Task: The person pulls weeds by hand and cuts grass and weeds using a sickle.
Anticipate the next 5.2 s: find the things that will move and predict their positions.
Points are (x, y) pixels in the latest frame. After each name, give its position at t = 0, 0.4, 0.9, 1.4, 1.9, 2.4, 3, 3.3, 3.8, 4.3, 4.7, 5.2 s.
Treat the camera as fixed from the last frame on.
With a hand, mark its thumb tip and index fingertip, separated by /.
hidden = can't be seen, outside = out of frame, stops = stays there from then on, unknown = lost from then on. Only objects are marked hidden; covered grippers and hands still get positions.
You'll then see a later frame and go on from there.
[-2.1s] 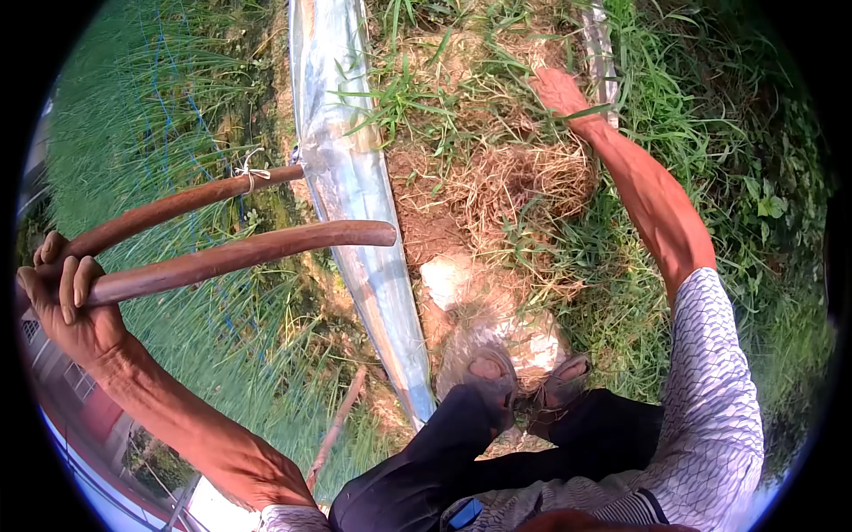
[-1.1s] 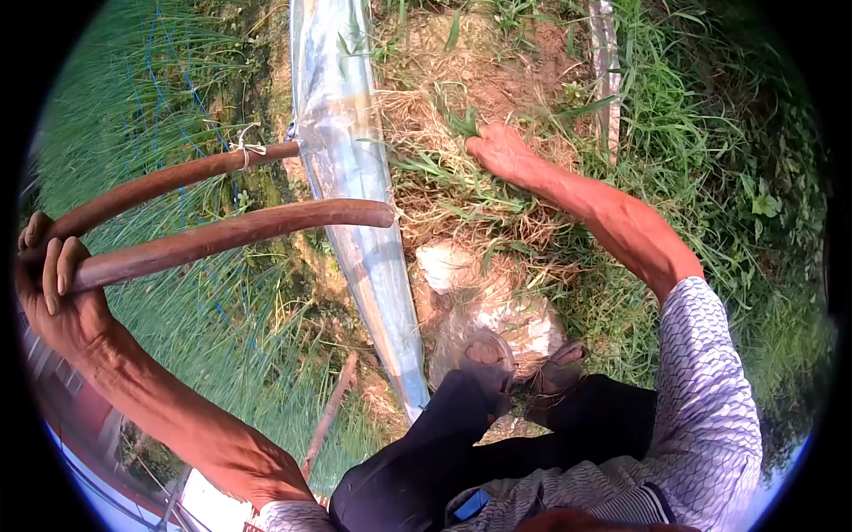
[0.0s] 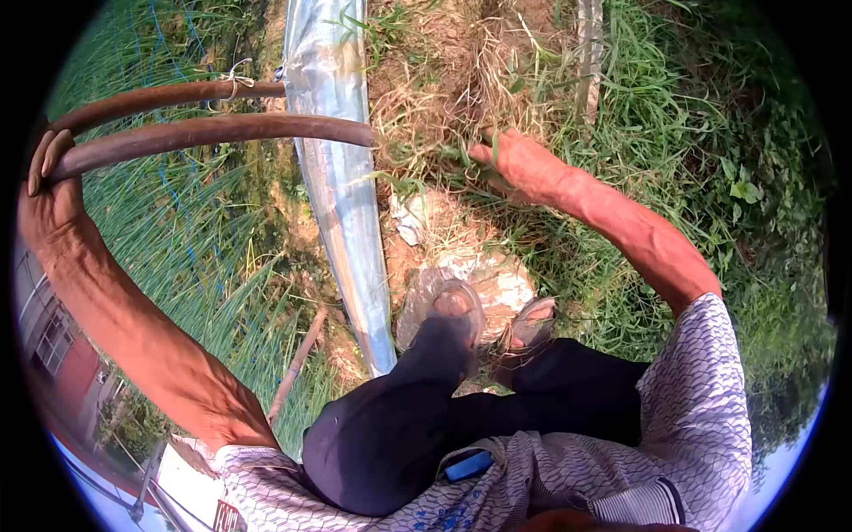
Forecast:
wooden-handled sickle: (146, 140) (131, 142) (105, 145) (49, 166) hidden (50, 278) outside (536, 29) (530, 58) (521, 78) (518, 86) (588, 27)
bundle of dry grass: (459, 126) (480, 110) stops
right hand: (502, 172)/(475, 151) (587, 171)/(574, 139) (604, 196)/(598, 169) (578, 218)/(578, 186) (643, 232)/(639, 203) outside (620, 74)/(618, 94) (581, 92)/(579, 107) (581, 129)/(585, 149) (585, 143)/(589, 157) (581, 148)/(585, 161) (605, 109)/(600, 130)

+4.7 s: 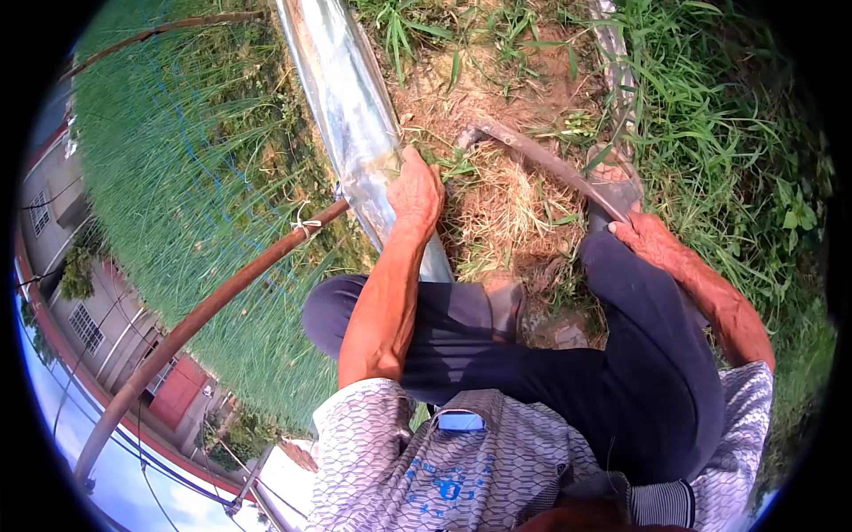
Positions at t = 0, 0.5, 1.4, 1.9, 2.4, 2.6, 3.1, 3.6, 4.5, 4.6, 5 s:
wooden-handled sickle: (552, 164) (610, 77) (640, 149) (641, 135) (640, 163) (670, 105) (635, 98) (647, 85) (651, 81) (653, 84) (720, 100)
left hand: (436, 169)/(415, 157) (437, 161)/(424, 166) (496, 115)/(485, 111) (544, 111)/(522, 85) (527, 127)/(503, 127) (513, 48)/(496, 39) (550, 151)/(534, 140) (536, 33)/(515, 37) (539, 25)/(508, 20) (540, 21)/(509, 18) (527, 19)/(514, 21)
right hand: (615, 227)/(625, 229) (636, 184)/(636, 198) (654, 251)/(656, 258) (652, 240)/(655, 247) (651, 260)/(651, 266) (665, 214)/(664, 225) (653, 206)/(655, 210) (657, 182)/(663, 191) (649, 174)/(654, 182) (652, 179)/(654, 187) (693, 216)/(691, 228)

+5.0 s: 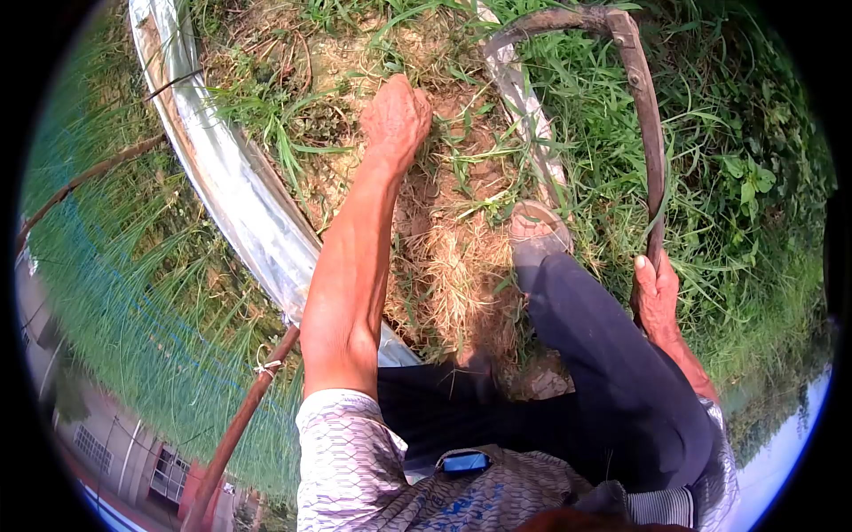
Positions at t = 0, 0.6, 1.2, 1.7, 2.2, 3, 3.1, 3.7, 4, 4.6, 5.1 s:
wooden-handled sickle: (648, 113) (628, 71) (624, 88) (481, 41) (404, 51) (413, 90) (417, 85) (347, 62) (347, 61) (375, 40) (404, 65)
bunch of green weeds: (277, 122) (277, 122) (277, 122) (277, 122) (277, 122) (295, 121) (297, 118) (259, 96) (269, 100) (358, 165) (303, 136)
left hand: (416, 91)/(403, 97) (425, 71)/(412, 87) (448, 57)/(443, 64) (404, 174)/(378, 181) (288, 258)/(272, 264) (264, 132)/(261, 134) (262, 128)/(259, 135) (226, 112)/(221, 98) (235, 106)/(232, 113) (328, 183)/(318, 177) (276, 141)/(251, 99)
right hand: (639, 255)/(639, 261) (612, 215)/(614, 224) (616, 213)/(618, 232) (526, 139)/(540, 155) (465, 116)/(487, 131) (469, 172)/(487, 179) (475, 160)/(492, 173) (382, 112)/(406, 122) (386, 120)/(412, 137) (417, 113)/(441, 132) (453, 147)/(476, 155)

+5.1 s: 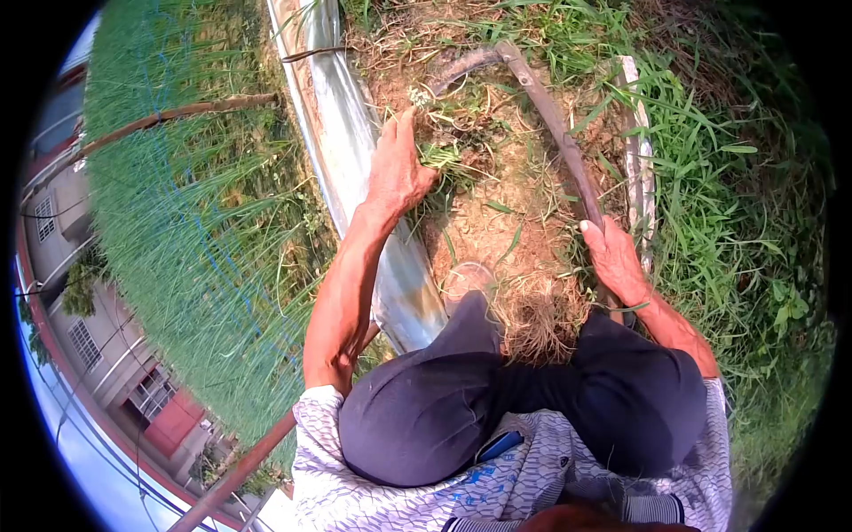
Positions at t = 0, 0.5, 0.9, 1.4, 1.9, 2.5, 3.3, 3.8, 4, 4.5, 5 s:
wooden-handled sickle: (562, 133) (606, 129) (603, 130) (607, 200) (639, 137) (654, 123) (699, 70) (692, 92) (682, 103) (647, 89) (646, 98)
bunch of green weeds: (446, 160) (511, 213) (481, 183) (509, 174) (411, 73) (484, 94) (560, 37) (582, 250) (563, 140) (558, 78) (542, 73)
left hand: (426, 160)/(413, 110) (487, 229)/(494, 211) (457, 184)/(465, 169) (489, 171)/(492, 133) (397, 75)/(383, 46) (460, 99)/(463, 64) (540, 27)/(532, 27) (553, 229)/(559, 218) (542, 127)/(551, 103) (527, 56)/(525, 36) (507, 48)/(510, 30)
right hand: (585, 226)/(595, 234) (618, 241)/(621, 246) (610, 243)/(616, 245) (629, 300)/(634, 296) (645, 256)/(646, 266) (667, 224)/(674, 230) (703, 147)/(705, 175) (703, 154)/(701, 176) (693, 156)/(694, 179) (662, 146)/(658, 153) (665, 165)/(663, 164)

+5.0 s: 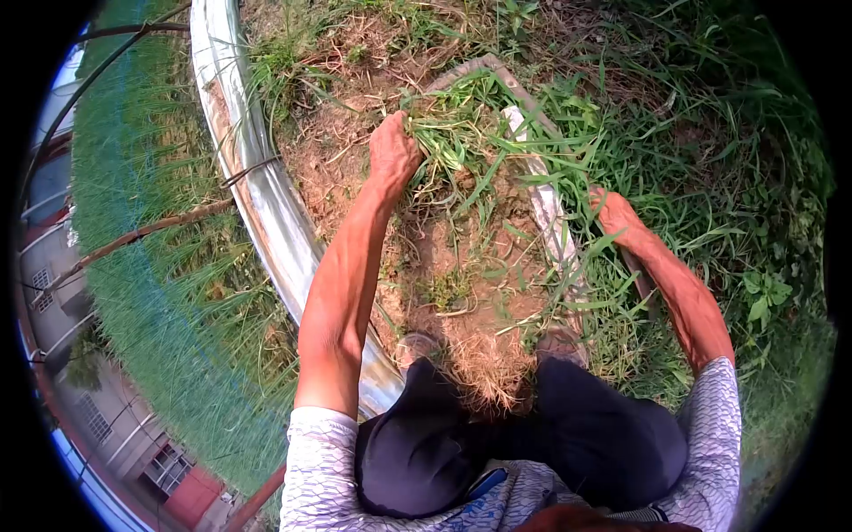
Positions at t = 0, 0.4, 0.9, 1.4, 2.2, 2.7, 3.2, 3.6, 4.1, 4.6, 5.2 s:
wooden-handled sickle: (555, 136) (555, 131) (568, 147) (580, 170) (517, 101) (568, 102) (519, 206) (523, 271) (463, 247) (498, 194) (321, 94)
bunch of green weeds: (446, 144) (490, 218) (490, 163) (497, 175) (430, 173) (419, 220) (493, 318) (390, 268) (424, 285) (352, 246) (348, 210)
left hand: (404, 132)/(405, 112) (455, 208)/(464, 192) (450, 138)/(466, 114) (463, 154)/(465, 149) (389, 155)/(397, 132) (391, 227)/(385, 209) (456, 338)/(458, 311) (361, 271)/(348, 249) (393, 299)/(386, 286) (335, 257)/(341, 250) (328, 257)/(338, 249)
right hand: (586, 200)/(588, 197) (584, 204)/(592, 204) (588, 209)/(589, 216) (604, 240)/(605, 243) (573, 172)/(580, 163) (631, 177)/(646, 186) (569, 294)/(582, 288) (573, 356)/(580, 350) (524, 323)/(541, 315) (539, 302)/(555, 302) (393, 193)/(477, 191)

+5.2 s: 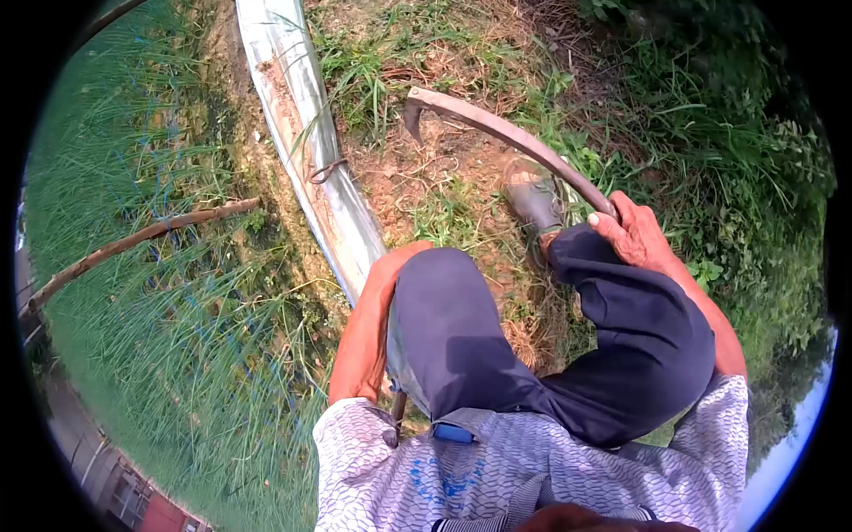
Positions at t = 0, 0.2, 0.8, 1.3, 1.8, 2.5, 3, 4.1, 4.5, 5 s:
wooden-handled sickle: (513, 136) (419, 135) (406, 245) (424, 252) (424, 121) (418, 138) (421, 142) (459, 31) (470, 61) (472, 63)
clump of long-bladed green grass: (362, 73) (362, 73) (362, 73) (362, 73) (362, 73) (362, 73) (362, 73) (370, 78) (380, 90) (416, 140)
left hand: (441, 256)/(436, 251) (426, 239)/(423, 212) (381, 271)/(394, 255) (398, 273)/(405, 266) (414, 117)/(421, 138) (413, 138)/(416, 149) (429, 148)/(431, 147) (368, 68)/(354, 53) (367, 69)/(361, 72) (395, 113)/(392, 110)
right hand: (594, 217)/(613, 219) (518, 178)/(530, 174) (435, 88)/(431, 56) (487, 159)/(493, 153) (498, 89)/(500, 79) (465, 55)/(474, 53) (429, 52)/(419, 36) (526, 88)/(534, 101) (541, 122)/(549, 131) (547, 121)/(554, 129)

